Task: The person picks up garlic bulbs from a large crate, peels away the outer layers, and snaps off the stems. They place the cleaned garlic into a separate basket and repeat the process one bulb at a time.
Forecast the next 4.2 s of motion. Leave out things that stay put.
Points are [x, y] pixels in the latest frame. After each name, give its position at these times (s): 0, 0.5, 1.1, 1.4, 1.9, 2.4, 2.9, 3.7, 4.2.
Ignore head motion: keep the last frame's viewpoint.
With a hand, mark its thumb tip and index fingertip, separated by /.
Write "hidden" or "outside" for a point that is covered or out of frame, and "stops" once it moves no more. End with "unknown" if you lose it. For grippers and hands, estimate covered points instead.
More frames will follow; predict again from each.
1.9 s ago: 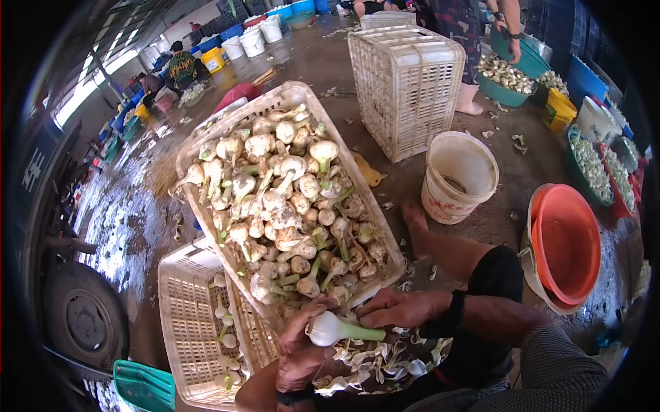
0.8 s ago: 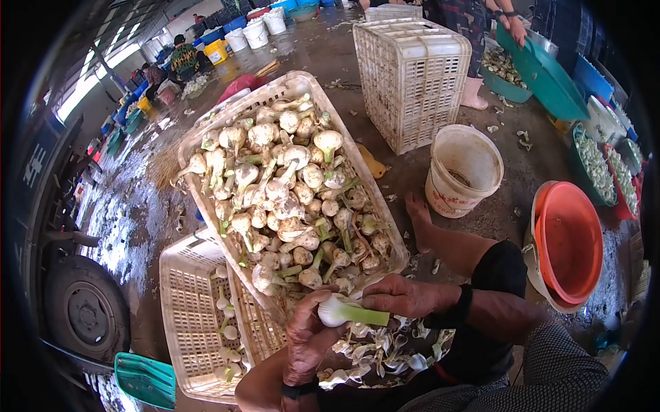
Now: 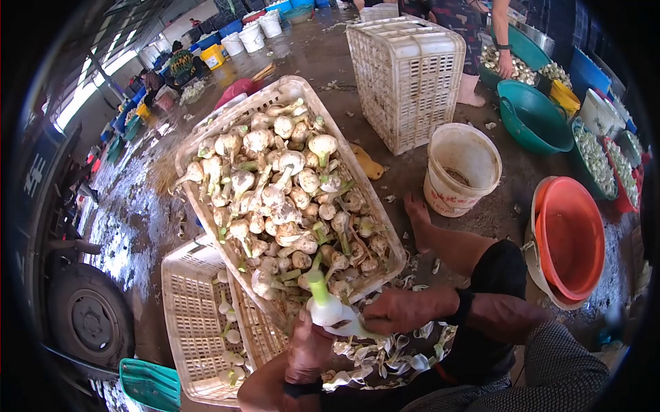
white garlic bulb with thick green stem: [325, 309] [331, 304] [338, 307] [341, 307] [339, 310] [341, 310] [331, 308] hidden hidden
left hand: [300, 312]/[325, 301] [307, 304]/[337, 300] [336, 323]/[332, 293] [343, 324]/[333, 293] [339, 327]/[333, 296] [338, 327]/[337, 299] [316, 324]/[332, 297] [210, 348]/[236, 314] [216, 349]/[240, 314]
right hand: [367, 328]/[376, 325] [377, 367]/[379, 360] [357, 312]/[364, 321] [363, 306]/[365, 318] [360, 307]/[361, 318] [359, 311]/[360, 317] [360, 307]/[361, 320] [340, 226]/[340, 217] [328, 239]/[334, 250]

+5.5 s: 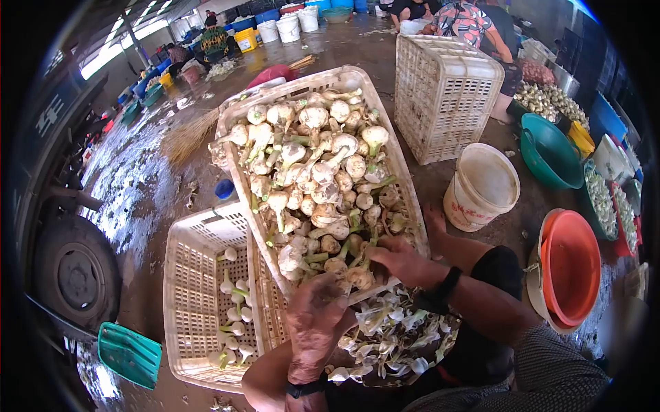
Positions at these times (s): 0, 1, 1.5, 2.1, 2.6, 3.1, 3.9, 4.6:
garlic bulb with slender green stem: [359, 277] [358, 300] [361, 299] [338, 314] [346, 311] [349, 309] [361, 317] [352, 301]
left hand: [346, 300]/[330, 277] [372, 309]/[355, 290] [374, 309]/[359, 289] [332, 307]/[346, 284] [340, 300]/[351, 282] [342, 299]/[364, 279] [382, 332]/[377, 289] [375, 312]/[360, 280]
right hand: [367, 254]/[373, 262] [380, 291]/[378, 286] [383, 287]/[388, 284] [386, 296]/[388, 299] [397, 307]/[386, 310] [401, 290]/[395, 308] [392, 291]/[403, 285] [389, 302]/[394, 312]

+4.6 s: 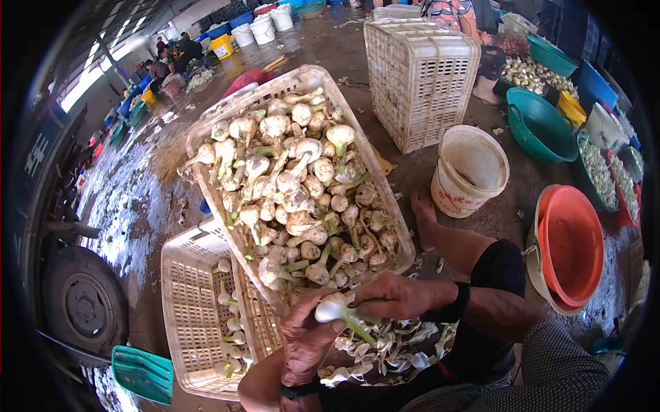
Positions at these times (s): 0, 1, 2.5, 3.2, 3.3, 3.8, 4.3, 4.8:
garlic bulb with slender green stem: [331, 309] [343, 311] [200, 349] hidden hidden hidden hidden hidden
small garlic bulb with thin pale stem: hidden hidden [325, 294] [320, 276] [325, 277] [350, 304] [346, 301] [354, 304]
left hand: [346, 323]/[328, 291] [351, 321]/[340, 296] [195, 341]/[221, 300] [286, 315]/[295, 290] [306, 309]/[302, 296] [356, 324]/[342, 297] [350, 314]/[333, 295] [357, 317]/[342, 303]
right hand: [360, 313]/[368, 322] [363, 303]/[358, 293] [347, 286]/[351, 281] [345, 253]/[346, 244] [350, 252]/[351, 248] [368, 278]/[360, 267] [364, 304]/[363, 297] [375, 303]/[369, 299]

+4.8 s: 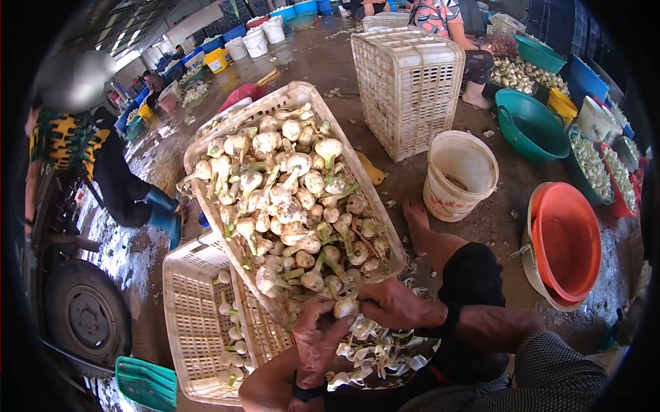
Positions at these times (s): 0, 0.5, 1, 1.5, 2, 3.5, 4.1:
small garlic bulb with thin pale stem: [345, 308] [317, 322] [337, 310] [346, 307] [344, 307] [341, 312] [348, 321]
left hand: [349, 320]/[334, 307] [305, 337]/[302, 306] [341, 319]/[324, 300] [348, 320]/[332, 305] [346, 319]/[333, 305] [328, 313]/[335, 301] [328, 319]/[343, 307]
right hand: [365, 306]/[360, 302] [374, 321]/[376, 314] [361, 319]/[355, 312] [365, 312]/[359, 310] [363, 314]/[360, 309] [369, 320]/[366, 308] [375, 320]/[375, 326]

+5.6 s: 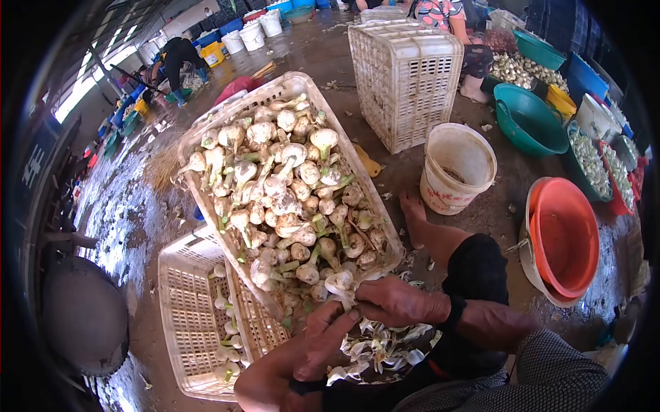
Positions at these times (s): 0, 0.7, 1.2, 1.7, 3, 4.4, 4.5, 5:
left hand: [353, 313]/[356, 314] [353, 317]/[357, 320] [350, 325]/[353, 326] [349, 318]/[354, 317] [354, 332]/[353, 325] [263, 305]/[285, 302] [266, 305]/[288, 301] [280, 308]/[293, 305]
right hand: [361, 311]/[365, 303] [365, 286]/[369, 271] [373, 254]/[379, 248] [368, 284]/[362, 274] [381, 295]/[382, 286] [346, 269]/[356, 267] [337, 272]/[347, 267] [335, 268]/[345, 277]

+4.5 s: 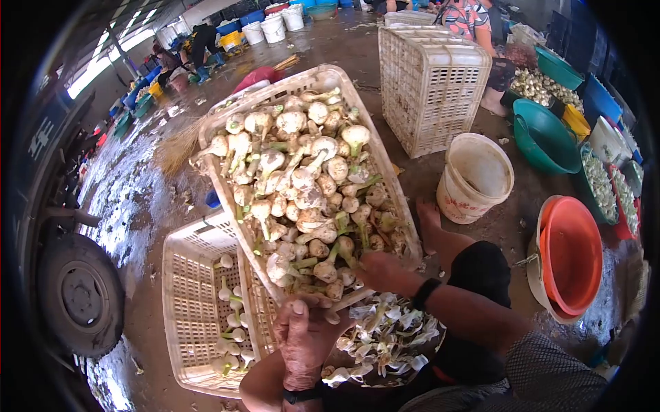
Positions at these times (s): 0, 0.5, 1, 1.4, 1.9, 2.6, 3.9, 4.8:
large dirty garlic bulb with green stem: [325, 272] [325, 272] [350, 302] [357, 304] [360, 305] [362, 307] [336, 311] [360, 317]
left hand: [294, 303]/[314, 300] [308, 307]/[319, 304] [331, 303]/[347, 288] [362, 309]/[349, 288] [372, 314]/[359, 294] [374, 315]/[361, 294] [320, 296]/[346, 284] [373, 319]/[370, 306]
right hand: [356, 272]/[366, 268] [357, 268]/[366, 277] [382, 312]/[370, 301] [387, 298]/[381, 293] [384, 308]/[383, 302] [389, 298]/[394, 294] [401, 311]/[389, 307] [403, 302]/[398, 298]

